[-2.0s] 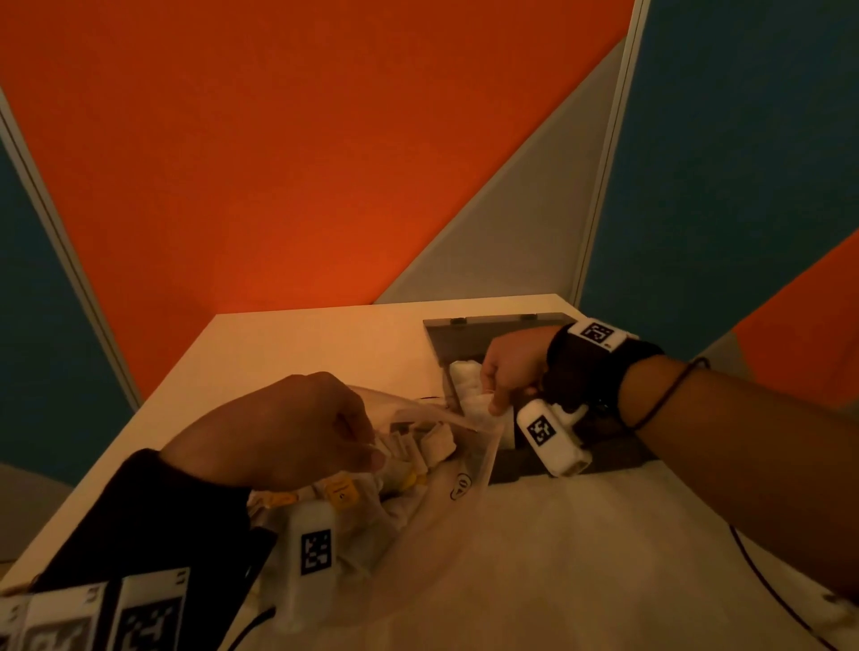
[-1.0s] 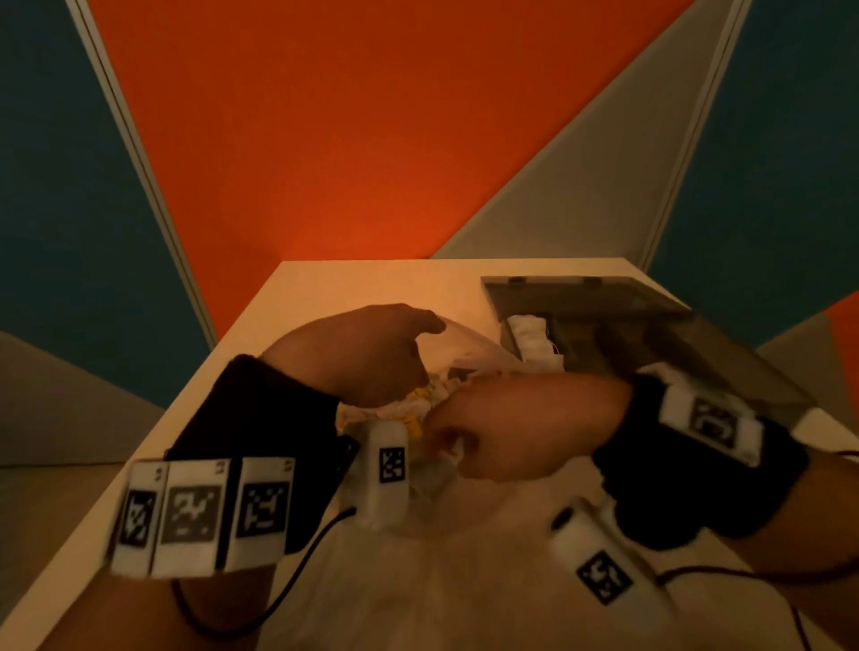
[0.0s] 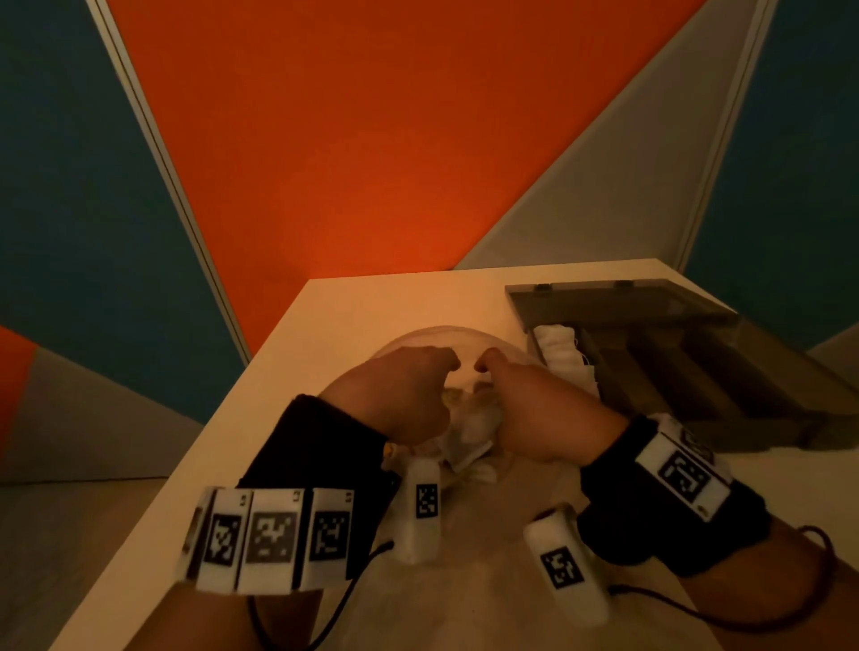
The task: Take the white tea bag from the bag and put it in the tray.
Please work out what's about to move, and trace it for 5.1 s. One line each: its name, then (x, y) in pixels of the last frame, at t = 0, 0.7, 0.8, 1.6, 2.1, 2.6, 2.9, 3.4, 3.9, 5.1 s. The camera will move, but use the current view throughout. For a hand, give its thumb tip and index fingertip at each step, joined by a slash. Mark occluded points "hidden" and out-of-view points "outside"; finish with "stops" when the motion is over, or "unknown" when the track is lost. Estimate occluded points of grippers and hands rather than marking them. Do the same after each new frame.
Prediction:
white tea bag: (467, 419) (466, 403) (464, 380) (441, 272) (453, 303) (427, 302) (434, 301) (469, 301) (461, 300) (504, 334)
white tea bag: hidden (497, 423) (487, 426) (513, 271) (560, 251) (558, 284) (570, 277) (542, 258) (497, 301) (533, 337)
left hand: (445, 407)/(464, 353) (457, 394)/(451, 387) (454, 386)/(452, 379) (458, 317)/(482, 289) (442, 270)/(433, 304) (415, 264)/(423, 293) (417, 265)/(428, 284) (455, 273)/(466, 302) (469, 250)/(495, 287) (495, 323)/(504, 334)
right hand: (485, 426)/(468, 366) (501, 410)/(483, 384) (493, 424)/(472, 382) (448, 279)/(457, 285) (502, 276)/(506, 285) (536, 240)/(540, 258) (558, 253)/(555, 266) (562, 244)/(542, 242) (510, 284)/(497, 280) (537, 243)/(519, 268)

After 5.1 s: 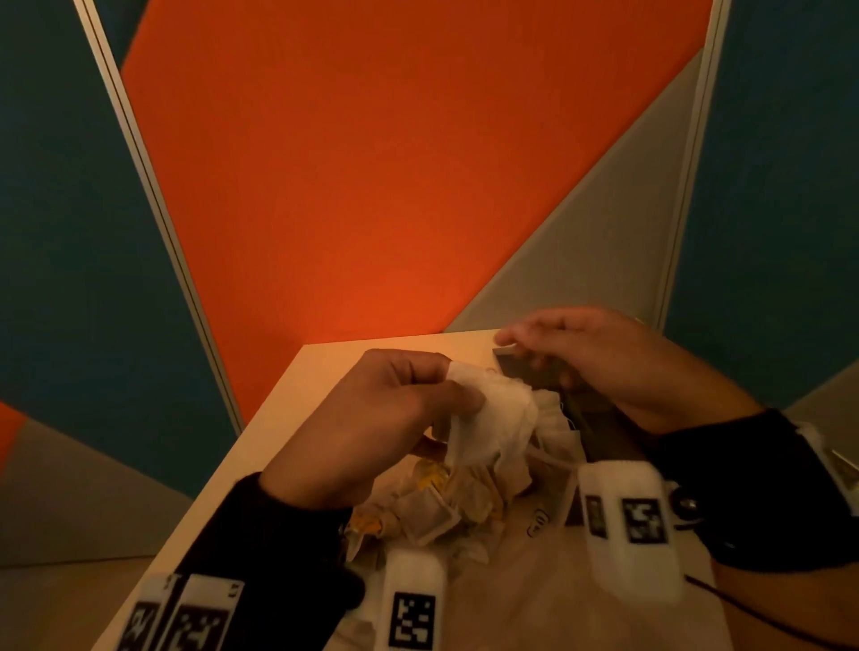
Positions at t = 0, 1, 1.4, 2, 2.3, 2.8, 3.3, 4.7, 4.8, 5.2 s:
white tea bag: (481, 413) (495, 418) (502, 412) (556, 367) (555, 396) hidden hidden hidden hidden hidden
white tea bag: (507, 416) (521, 425) (521, 418) (564, 371) (562, 400) hidden hidden hidden hidden hidden
white tea bag: hidden hidden hidden hidden hidden hidden hidden (437, 473) (434, 471) (431, 504)
left hand: (472, 403)/(481, 413) (491, 401)/(502, 414) (502, 393)/(505, 400) (514, 442)/(518, 470) (458, 452)/(472, 465) (440, 478)/(442, 468) (436, 585)/(426, 475) (448, 463)/(428, 492) (451, 460)/(428, 496) (438, 495)/(418, 516)
right hand: (507, 327)/(494, 348) (611, 370)/(571, 372) (517, 407)/(508, 386) (576, 365)/(575, 361) (572, 392)/(569, 390) (575, 465)/(570, 473) (552, 411)/(554, 400) (446, 509)/(467, 470) (435, 502)/(452, 471) (468, 442)/(474, 455)

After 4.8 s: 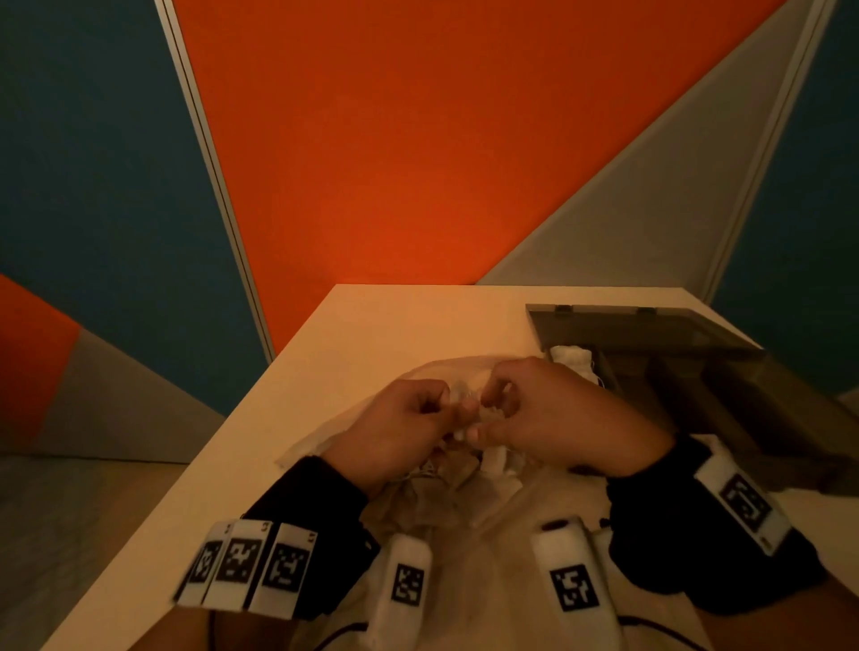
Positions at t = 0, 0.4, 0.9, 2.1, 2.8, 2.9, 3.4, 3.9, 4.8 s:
white tea bag: (460, 407) (456, 435) (444, 417) (423, 401) (433, 386) (440, 389) (442, 380) (442, 391) (448, 394)
white tea bag: hidden hidden hidden hidden (513, 387) (495, 383) (477, 410) (470, 396) (475, 384)
left hand: (479, 397)/(451, 430) (465, 425)/(441, 445) (448, 408)/(414, 397) (425, 358)/(432, 372) (422, 358)/(448, 376) (430, 365)/(453, 383) (461, 379)/(476, 378) (481, 420)/(485, 376) (466, 383)/(482, 374)
right hand: (460, 434)/(479, 409) (497, 382)/(502, 394) (529, 366)/(530, 374) (512, 507)/(482, 465) (519, 385)/(487, 380) (503, 385)/(474, 376) (474, 397)/(468, 386) (479, 387)/(478, 375) (488, 363)/(486, 378)

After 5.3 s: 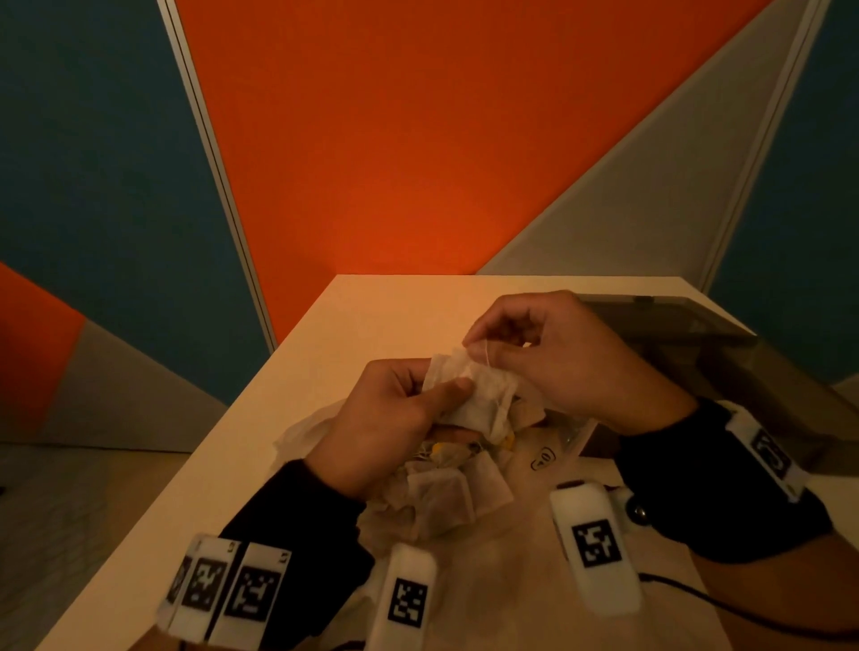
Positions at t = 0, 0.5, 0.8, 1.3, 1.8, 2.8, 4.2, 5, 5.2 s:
white tea bag: (464, 393) (480, 403) (470, 391) (476, 397) (483, 402) (502, 419) (596, 371) (608, 406) hidden
white tea bag: (486, 397) (498, 407) (489, 396) (490, 402) (499, 408) (516, 424) (603, 376) (615, 410) hidden
left hand: (465, 383)/(485, 387) (477, 394)/(498, 393) (468, 380)/(487, 382) (474, 384)/(495, 379) (480, 394)/(478, 332) (504, 404)/(495, 330) (492, 402)/(503, 420) (468, 380)/(486, 372) (467, 379)/(484, 369)
right hand: (469, 347)/(462, 344) (534, 366)/(523, 353) (488, 373)/(485, 356) (485, 382)/(478, 339) (507, 428)/(493, 411) (549, 302)/(528, 306) (619, 369)/(618, 374) (601, 402)/(599, 410) (600, 411)/(591, 421)

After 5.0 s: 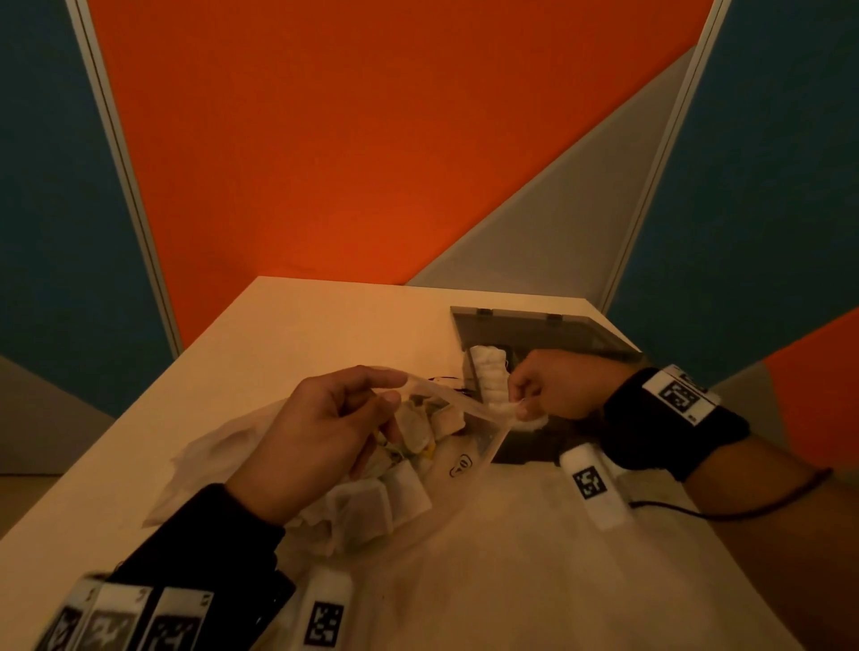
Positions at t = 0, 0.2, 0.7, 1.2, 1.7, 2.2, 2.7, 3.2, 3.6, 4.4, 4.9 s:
white tea bag: (360, 511) (360, 511) (360, 511) (369, 505) (368, 479) (375, 399) (394, 407) (396, 421) (399, 425) (399, 416) (420, 429)
white tea bag: (407, 493) (407, 493) (407, 493) (405, 483) (403, 475) (405, 405) (438, 409) (448, 415) (452, 427) (466, 384) (487, 377)
left hand: (391, 391)/(409, 382) (390, 390)/(408, 380) (378, 397)/(410, 386) (358, 508)/(366, 453) (355, 468)/(357, 465) (379, 381)/(392, 369) (400, 395)/(399, 403) (410, 407)/(410, 414) (411, 411)/(417, 415) (407, 405)/(408, 406) (422, 415)/(422, 413)
right hand: (515, 411)/(513, 419) (514, 420)/(505, 429) (509, 374)/(499, 360) (402, 474)/(410, 466) (404, 454)/(417, 462) (404, 388)/(404, 390) (413, 358)/(417, 386) (460, 330)/(454, 341) (489, 342)/(485, 354) (450, 353)/(446, 363) (465, 338)/(467, 346)

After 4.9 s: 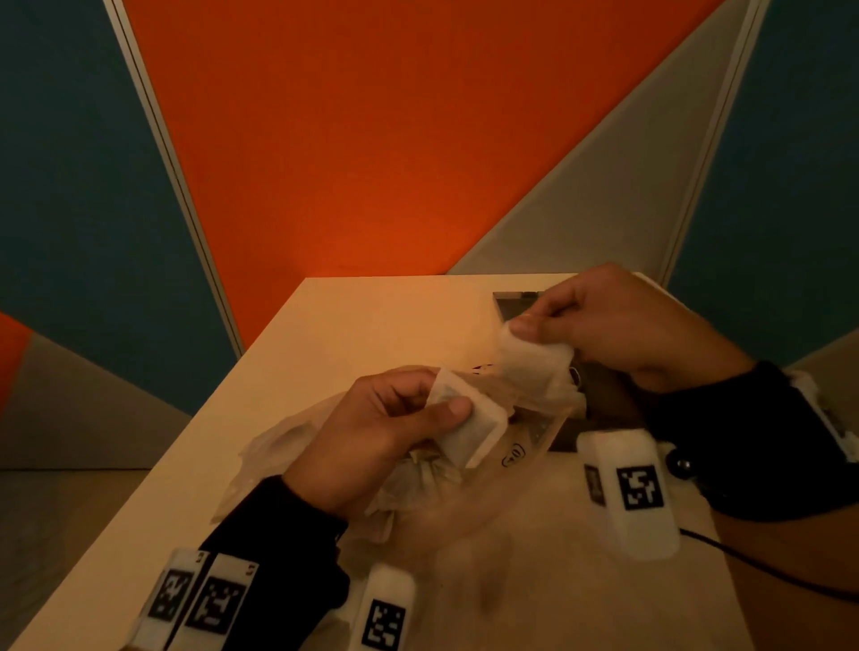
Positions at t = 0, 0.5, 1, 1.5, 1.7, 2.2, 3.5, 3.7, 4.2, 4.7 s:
white tea bag: (464, 417) (468, 411) (472, 424) (467, 427) (463, 423) (440, 406) (435, 381) (431, 381) (477, 367) (550, 346)
white tea bag: (533, 361) (492, 387) (503, 398) (495, 425) (490, 421) (490, 392) (456, 356) (450, 356) (487, 362) (556, 349)
left hand: (467, 404)/(468, 401) (465, 402)/(467, 399) (469, 412)/(478, 413) (470, 400)/(471, 402) (465, 401)/(470, 403) (454, 396)/(461, 399) (436, 374)/(448, 375) (434, 372)/(446, 375) (451, 386)/(459, 385) (443, 390)/(455, 396)
right hand: (507, 322)/(510, 331) (454, 359)/(455, 370) (535, 319)/(533, 334) (470, 397)/(465, 388) (460, 396)/(462, 396) (511, 377)/(507, 389) (465, 344)/(459, 359) (460, 346)/(452, 362) (491, 341)/(490, 338) (556, 323)/(562, 327)

